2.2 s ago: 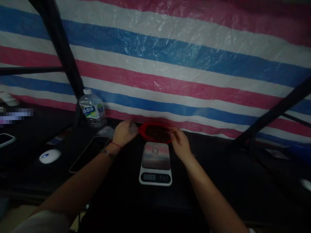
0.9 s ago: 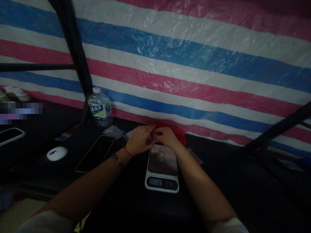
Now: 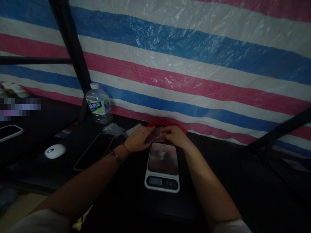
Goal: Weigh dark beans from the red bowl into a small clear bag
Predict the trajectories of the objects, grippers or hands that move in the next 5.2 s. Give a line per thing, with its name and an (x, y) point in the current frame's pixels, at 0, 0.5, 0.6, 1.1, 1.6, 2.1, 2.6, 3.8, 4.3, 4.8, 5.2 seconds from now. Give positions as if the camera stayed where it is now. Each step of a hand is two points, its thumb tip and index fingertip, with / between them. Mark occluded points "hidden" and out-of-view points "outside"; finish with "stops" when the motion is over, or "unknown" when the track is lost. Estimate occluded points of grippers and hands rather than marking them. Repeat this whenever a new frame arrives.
small clear plastic bag: (156, 135) (155, 134) (155, 134) (152, 138) (145, 144) (144, 151) stops
small clear cup: (163, 150) (163, 150) (163, 150) (163, 150) (163, 150) (163, 142) (161, 136) (163, 130) stops
left hand: (151, 141)/(156, 129) (151, 139)/(155, 124) (153, 142)/(156, 125) (155, 144)/(155, 131) (150, 152)/(155, 138) (165, 146)/(166, 143) (159, 139)/(159, 134) (164, 134)/(162, 131) (159, 133)/(160, 130) (161, 136)/(162, 134) (161, 137)/(162, 133)
right hand: (162, 135)/(160, 138) (161, 135)/(155, 137) (159, 136)/(154, 137) (154, 138)/(152, 138) (168, 136)/(165, 133) (169, 140)/(166, 138) (173, 137)/(169, 133) (168, 133)/(164, 131) (164, 135)/(162, 131) (165, 136)/(165, 136) (165, 135)/(161, 130)

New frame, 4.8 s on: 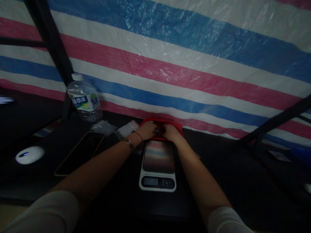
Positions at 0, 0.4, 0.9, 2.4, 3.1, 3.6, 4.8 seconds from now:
left hand: (156, 133)/(157, 131) (156, 134)/(157, 130) (157, 132)/(158, 128) (157, 131)/(159, 125) (155, 131)/(159, 125) (156, 131)/(158, 127) (157, 134)/(158, 125)
right hand: (160, 133)/(161, 133) (160, 132)/(156, 127) (164, 126)/(160, 124) (159, 125)/(157, 124) (161, 132)/(158, 129) (162, 132)/(158, 131) (160, 127)/(156, 125)

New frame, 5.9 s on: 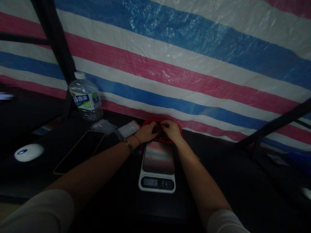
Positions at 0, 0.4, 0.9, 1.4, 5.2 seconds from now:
small clear cup: (157, 129) (157, 130) (157, 130) (159, 132) (161, 148)
left hand: (157, 134)/(157, 128) (157, 134)/(159, 126) (157, 134)/(159, 124) (160, 137)/(165, 130) unknown
right hand: (163, 126)/(160, 124) (163, 127)/(159, 126) (164, 126)/(159, 125) (166, 127)/(161, 127) (165, 141)/(160, 140)

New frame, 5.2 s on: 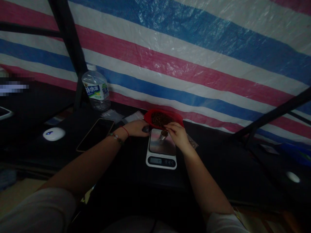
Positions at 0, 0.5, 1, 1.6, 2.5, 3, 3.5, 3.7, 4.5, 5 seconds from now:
right hand: (167, 128)/(163, 127) (165, 131)/(161, 130) (164, 132)/(161, 132) (163, 132)/(160, 132) (171, 126)/(165, 124) (159, 121)/(156, 119) (162, 120)/(159, 120) (166, 125)/(164, 125) (167, 135)/(163, 136) (171, 126)/(170, 130)

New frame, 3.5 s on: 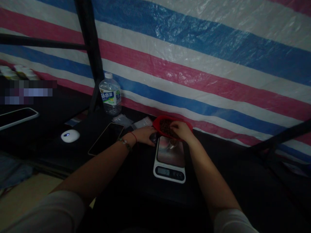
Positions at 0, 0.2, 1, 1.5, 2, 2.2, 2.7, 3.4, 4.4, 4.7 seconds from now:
small clear plastic bag: (154, 138) (153, 138) (153, 138) (152, 137) (162, 133) (166, 138) (168, 139) (160, 131) (165, 139) (165, 139)
left hand: (154, 146)/(161, 135) (154, 146)/(161, 134) (154, 146)/(161, 135) (153, 145)/(157, 133) (164, 139)/(166, 127) (169, 142)/(173, 128) (170, 143)/(175, 127) (163, 137)/(164, 127) (169, 146)/(171, 133) (170, 146)/(171, 133)
right hand: (172, 128)/(169, 127) (176, 134)/(174, 133) (177, 144)/(173, 145) (182, 135)/(180, 139) (172, 135)/(166, 133) (169, 137)/(166, 142) (168, 138)/(166, 138) (177, 147)/(177, 137) (172, 143)/(175, 136) (171, 142)/(172, 130)

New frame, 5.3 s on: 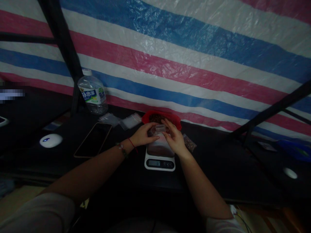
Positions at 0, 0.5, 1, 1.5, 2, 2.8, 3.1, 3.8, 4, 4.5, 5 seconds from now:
small clear plastic bag: (153, 131) (150, 127) (140, 119) (140, 120) (140, 120) (143, 126) (150, 134) (152, 132) (149, 128) (148, 127) (147, 126)
small clear cup: (161, 129) (161, 133) (161, 137) (161, 137) (161, 137) (161, 137) (161, 137) (157, 130) (153, 126) stops
left hand: (159, 138)/(159, 126) (154, 130)/(154, 120) (146, 119)/(142, 113) (146, 123)/(144, 115) (145, 122)/(144, 114) (145, 130)/(150, 121) (152, 137)/(156, 132) (154, 135)/(156, 129) (152, 131)/(153, 126) (154, 129)/(153, 124) (153, 128)/(152, 122)
right hand: (163, 133)/(164, 119) (163, 138)/(159, 128) (165, 128)/(162, 122) (154, 122)/(153, 116) (158, 121)/(154, 120) (159, 124)/(155, 123) (160, 124)/(156, 122) (161, 124)/(157, 124) (160, 123)/(157, 122) (154, 120)/(151, 120) (153, 122)/(149, 121)

